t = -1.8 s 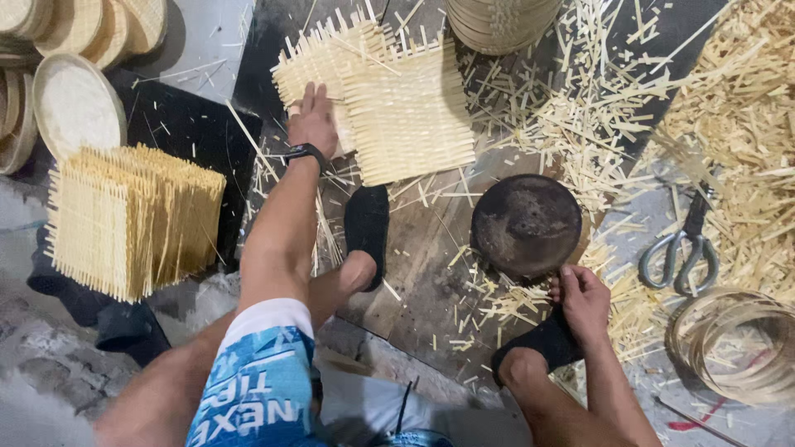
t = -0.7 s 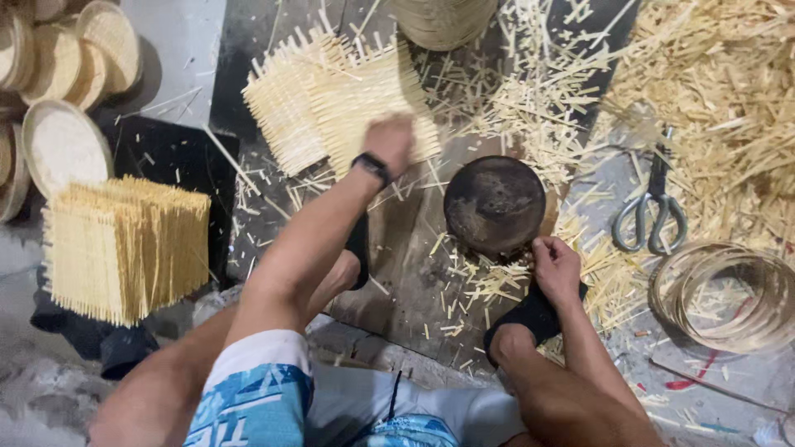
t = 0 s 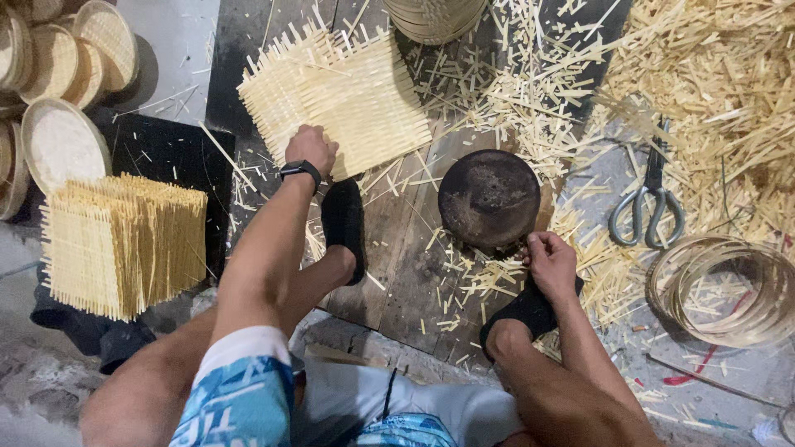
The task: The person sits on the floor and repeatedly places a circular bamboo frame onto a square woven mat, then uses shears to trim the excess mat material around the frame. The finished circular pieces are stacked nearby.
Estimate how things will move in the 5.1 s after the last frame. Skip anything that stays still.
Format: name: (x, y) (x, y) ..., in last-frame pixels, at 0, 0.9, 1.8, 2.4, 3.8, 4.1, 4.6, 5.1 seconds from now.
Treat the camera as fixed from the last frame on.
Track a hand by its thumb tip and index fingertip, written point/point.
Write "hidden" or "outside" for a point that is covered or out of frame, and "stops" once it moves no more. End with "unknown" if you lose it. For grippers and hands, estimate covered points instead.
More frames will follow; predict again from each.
square woven bamboo mat: (364, 106) (253, 122) (470, 191) (489, 199) (496, 202) stops
circular bamboo frame: hidden hidden hidden hidden (739, 299) outside (565, 251) (542, 248)
left hand: (335, 144)/(325, 136) (222, 133)/(217, 130) (416, 182)/(414, 175) (438, 190)/(434, 184) (487, 272)/(487, 275) (524, 282)/(527, 282) (489, 164)/(516, 184) (481, 175)/(475, 203)
right hand: (531, 237)/(528, 240) (529, 237)/(526, 241) (566, 220)/(543, 214) (529, 222)/(539, 216) (695, 308)/(703, 309) outside (622, 352)/(617, 348) (641, 203)/(626, 241)

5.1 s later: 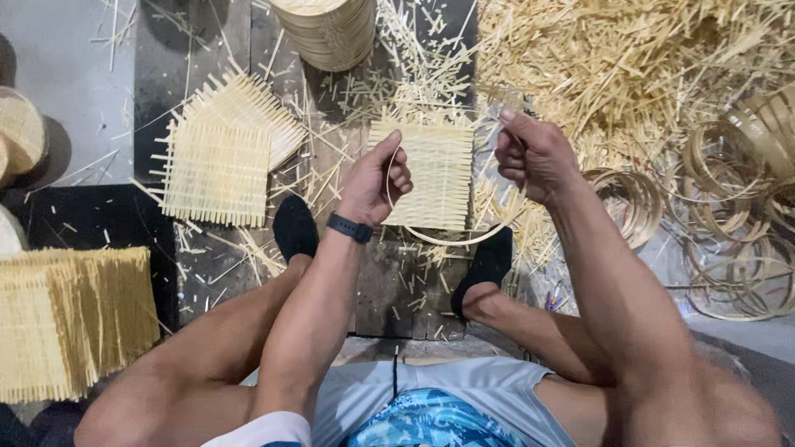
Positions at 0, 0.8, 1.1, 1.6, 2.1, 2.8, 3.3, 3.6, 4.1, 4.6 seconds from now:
square woven bamboo mat: (425, 174) (425, 174) (425, 174) (425, 174) (425, 174) (425, 174) (420, 153) (421, 151) (414, 175) (410, 179)
circular bamboo frame: (455, 174) (418, 155) (413, 171) (411, 169) (414, 173) (413, 174) (416, 166) (415, 162) (414, 174) (410, 179)
left hand: (391, 134)/(394, 158) (366, 147)/(367, 150) (369, 168)/(365, 164) (370, 177)/(362, 169) (371, 179)/(365, 173) (370, 172)/(364, 163) (402, 125)/(401, 123) (403, 127)/(400, 123) (406, 134)/(404, 137) (383, 151)/(374, 153)
right hand: (505, 111)/(507, 145) (471, 153)/(475, 146) (456, 164)/(462, 159) (453, 160)/(459, 155) (455, 162)/(458, 158) (452, 166)/(459, 153) (389, 218)/(389, 175) (393, 215)/(391, 176) (415, 128)/(426, 135) (415, 126)/(422, 149)

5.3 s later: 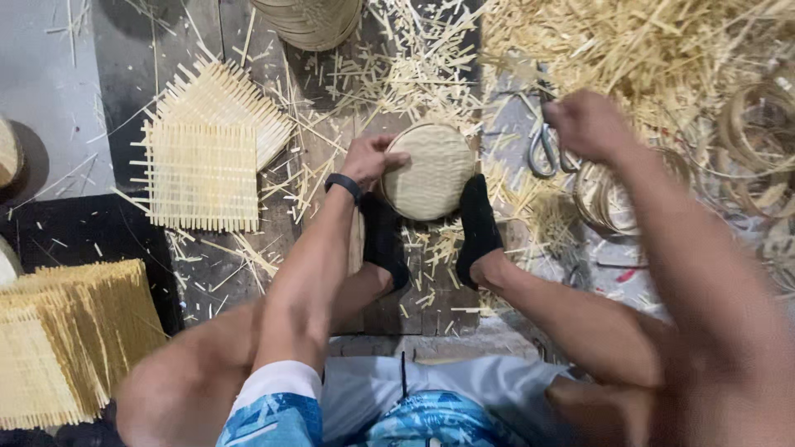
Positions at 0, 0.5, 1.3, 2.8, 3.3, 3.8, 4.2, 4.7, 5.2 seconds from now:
square woven bamboo mat: (430, 171) (433, 140) hidden hidden (437, 121) (450, 127) (435, 128) (435, 133) hidden
round dark wooden mold: hidden (428, 184) (423, 175) (431, 158) (429, 159) (435, 165) (436, 172) (431, 176) (433, 178)
metal shears: (547, 134) (547, 134) (547, 134) (530, 195) (500, 179) (506, 167) (509, 164) (504, 166) (496, 158)
left hand: (406, 157)/(398, 137) (416, 228)/(430, 218) (382, 182)/(374, 167) (460, 176)/(411, 135) (457, 181)/(416, 135) (455, 194)/(430, 139) (441, 206)/(443, 147) (454, 199)/(418, 147) (433, 211)/(444, 152)
right hand: (548, 111)/(565, 134) (485, 197)/(494, 176) (403, 207)/(400, 156) (526, 220)/(537, 207) (497, 189)/(521, 198) (518, 176)/(533, 184) (519, 173)/(537, 176) (511, 171)/(530, 164) (504, 175)/(531, 163)

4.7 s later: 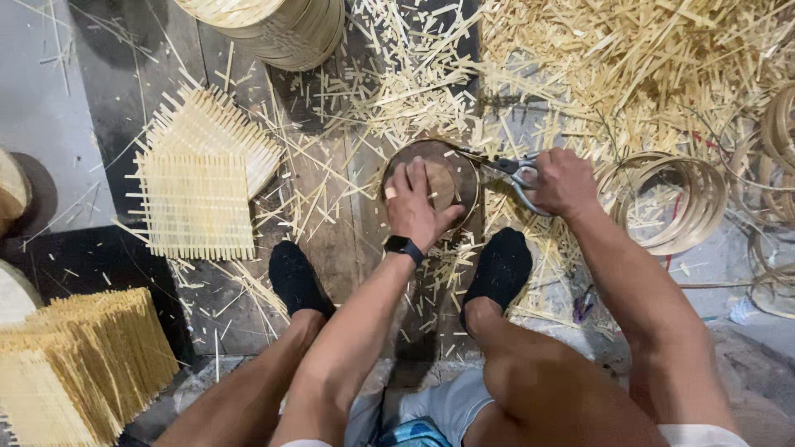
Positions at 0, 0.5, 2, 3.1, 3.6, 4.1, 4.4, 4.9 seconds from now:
circular bamboo frame: (431, 186) (432, 189) (421, 187) (422, 193) (426, 195) (432, 195) (432, 199) (443, 202)
round dark wooden mold: (431, 186) (433, 189) (423, 189) (423, 195) (427, 197) (432, 199) (432, 203) (443, 204)
metal shears: (513, 170) (504, 161) (501, 162) (484, 159) (531, 148) (564, 129) stops
left hand: (456, 211)/(416, 155) (434, 222)/(444, 161) (448, 220)/(415, 157) (414, 236)/(444, 183) (405, 242)/(452, 193) (413, 168)/(400, 144) (416, 159)/(415, 154) (434, 152)/(434, 150)
right hand: (520, 175)/(542, 166) (512, 179)/(544, 165) (520, 173)/(535, 167) (493, 179)/(525, 160) (536, 161)/(553, 165) (485, 181)/(504, 136) (509, 123)/(505, 127) (476, 179)/(482, 181)

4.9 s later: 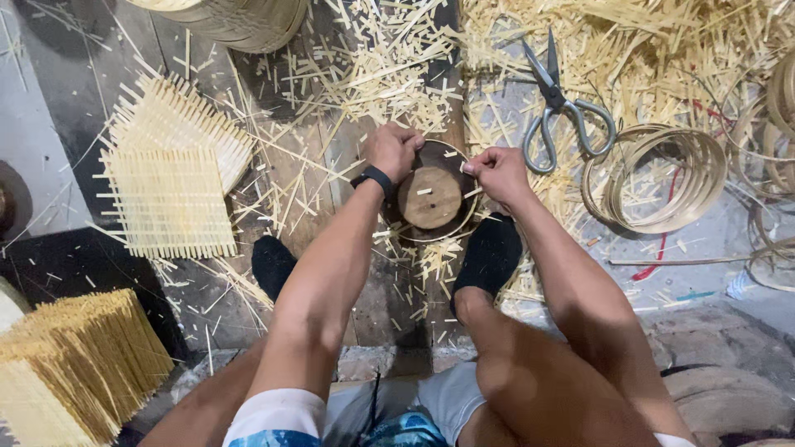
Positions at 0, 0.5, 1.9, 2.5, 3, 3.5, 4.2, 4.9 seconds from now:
square woven bamboo mat: hidden hidden (379, 144) (428, 157) (396, 173) (401, 185) outside outside
circular bamboo frame: (431, 190) (425, 190) (408, 170) (431, 164) (396, 173) (401, 185) outside outside
round dark wooden mold: (431, 192) (425, 193) (409, 174) (439, 176) (464, 181) (506, 183) (505, 201) (410, 187)
left hand: (419, 138)/(418, 137) (382, 186)/(379, 184) (370, 196)/(366, 197) (415, 185)/(407, 164) (344, 173)/(348, 169) (364, 236)/(373, 209) (171, 20)/(178, 4) (377, 185)/(374, 177)
right hand: (464, 166)/(471, 167) (467, 196)/(470, 196) (528, 154)/(535, 146) (433, 195)/(458, 168) (484, 188)/(482, 156) (533, 190)/(512, 170) (531, 206)/(520, 181) (463, 172)/(426, 169)

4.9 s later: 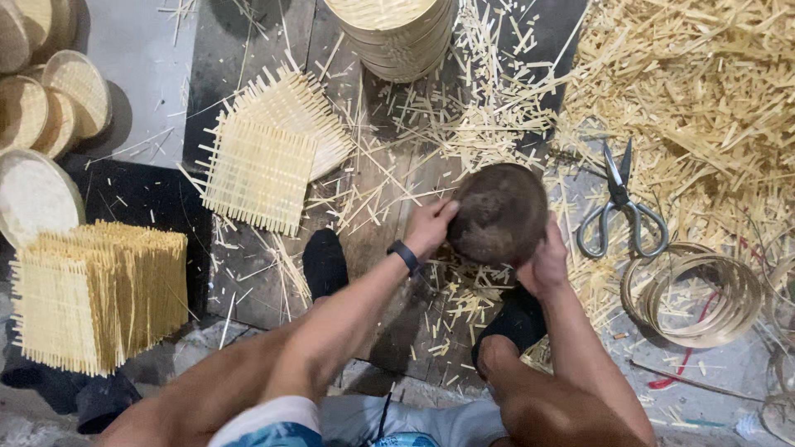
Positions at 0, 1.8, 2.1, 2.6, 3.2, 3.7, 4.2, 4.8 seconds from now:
square woven bamboo mat: (384, 7) outside outside hidden hidden hidden hidden hidden
square woven bamboo mat: (258, 173) (258, 173) (258, 173) (248, 143) (236, 122) (490, 187) (490, 193) (476, 195)
circular bamboo frame: (384, 10) outside outside hidden hidden hidden hidden hidden
round dark wooden mold: (497, 214) (491, 198) (491, 198) (491, 198) (491, 198) hidden hidden hidden
tall stack of round woven trays: (393, 31) outside outside stops
left hand: (456, 205)/(450, 199) (312, 33)/(302, 19) (328, 79)/(316, 36) (303, 183)/(280, 165) (262, 168)/(255, 149) (451, 252)/(467, 227) (443, 200)/(437, 194) (433, 206)/(429, 197)

